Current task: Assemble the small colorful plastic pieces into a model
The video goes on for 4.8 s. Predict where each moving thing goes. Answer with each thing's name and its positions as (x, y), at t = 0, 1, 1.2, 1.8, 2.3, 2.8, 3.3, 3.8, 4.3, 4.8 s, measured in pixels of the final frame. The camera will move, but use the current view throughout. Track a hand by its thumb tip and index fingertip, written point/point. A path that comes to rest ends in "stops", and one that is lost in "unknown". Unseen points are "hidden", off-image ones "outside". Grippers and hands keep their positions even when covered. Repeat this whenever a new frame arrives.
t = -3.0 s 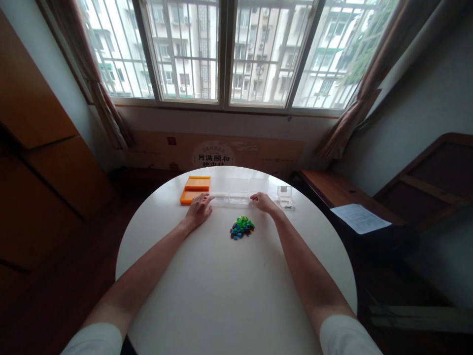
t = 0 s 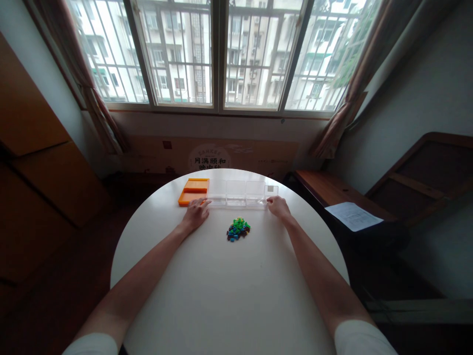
pile of colorful plastic pieces: (238, 230) (230, 223) (228, 217) (224, 216) (230, 219) stops
left hand: (207, 210)/(212, 202) (207, 209)/(211, 202) (207, 209)/(211, 201) (212, 209)/(218, 205) (232, 226)/(232, 211) (229, 223)/(229, 213) (226, 228)/(218, 227) (224, 223)/(224, 218) (226, 222)/(226, 209) (227, 225)/(232, 211)
right hand: (268, 202)/(266, 202) (221, 227)/(226, 213) (220, 222)/(224, 211) (217, 218)/(218, 207) (245, 206)/(242, 206) (240, 214)/(237, 213) (233, 226)/(240, 228) (231, 223)/(229, 216) (232, 221)/(228, 212) (233, 220)/(230, 212)

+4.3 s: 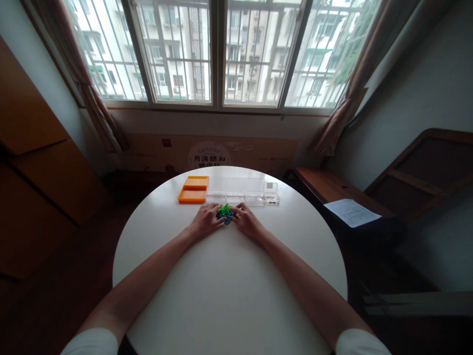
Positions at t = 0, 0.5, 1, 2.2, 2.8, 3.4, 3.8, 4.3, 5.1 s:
right hand: (232, 218)/(228, 209) (233, 217)/(230, 209) (229, 216)/(224, 207) (226, 215)/(223, 206) (233, 215)/(229, 212) (231, 217)/(229, 215) (234, 207)/(231, 207) (230, 211)/(226, 209) (231, 210)/(228, 208)

